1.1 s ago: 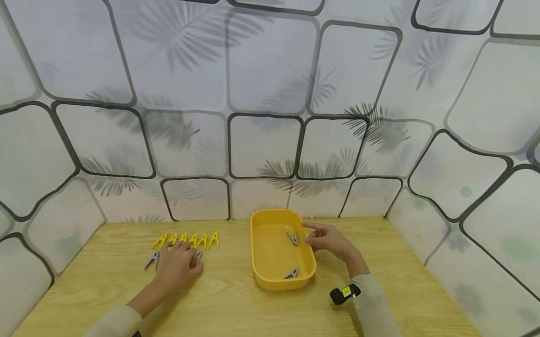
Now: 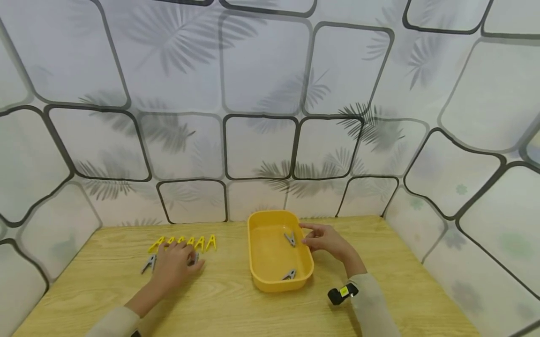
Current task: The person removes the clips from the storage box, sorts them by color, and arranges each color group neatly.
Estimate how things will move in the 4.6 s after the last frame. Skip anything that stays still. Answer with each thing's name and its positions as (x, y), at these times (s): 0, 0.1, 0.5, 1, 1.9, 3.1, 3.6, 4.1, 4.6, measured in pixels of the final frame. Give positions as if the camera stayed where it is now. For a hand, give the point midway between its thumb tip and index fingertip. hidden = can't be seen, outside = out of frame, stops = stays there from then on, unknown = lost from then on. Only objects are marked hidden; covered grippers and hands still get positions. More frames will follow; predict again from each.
gray clothes clip: (290, 275) (290, 275) (290, 275) (290, 275) (290, 275) (291, 271) (287, 255) (265, 236) (242, 229)
left hand: (199, 262) (201, 259) (217, 247) (255, 237) (285, 273) (283, 264) (279, 251) (255, 235) (231, 230)

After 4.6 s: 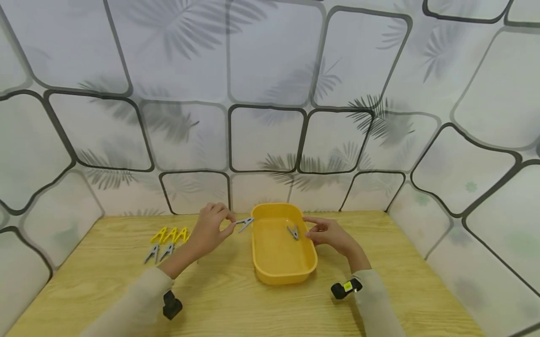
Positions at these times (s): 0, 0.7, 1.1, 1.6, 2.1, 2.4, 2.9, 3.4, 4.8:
gray clothes clip: (246, 223) (210, 236) (210, 247) (209, 252) (209, 253) (208, 253) (205, 252) (204, 252) hidden
left hand: (235, 223) (202, 239) (199, 247) (200, 254) (200, 257) (200, 259) (197, 259) (198, 257) (266, 226)

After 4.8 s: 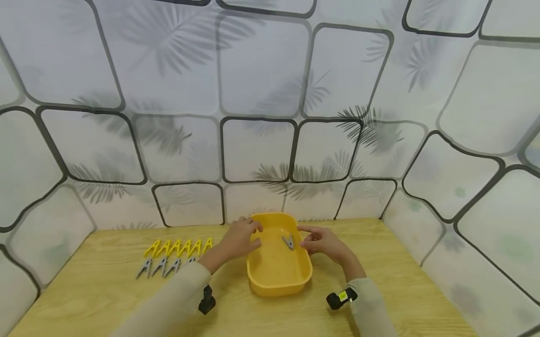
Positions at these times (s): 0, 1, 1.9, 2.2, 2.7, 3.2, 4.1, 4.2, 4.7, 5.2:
gray clothes clip: (289, 242) (289, 242) (286, 247) (286, 247) (283, 243) (275, 232) (235, 229) (229, 230) (214, 247) (210, 257)
left hand: (260, 235) (283, 237) (277, 246) (277, 247) (274, 245) (267, 237) (227, 236) (222, 238) (206, 257) (206, 261)

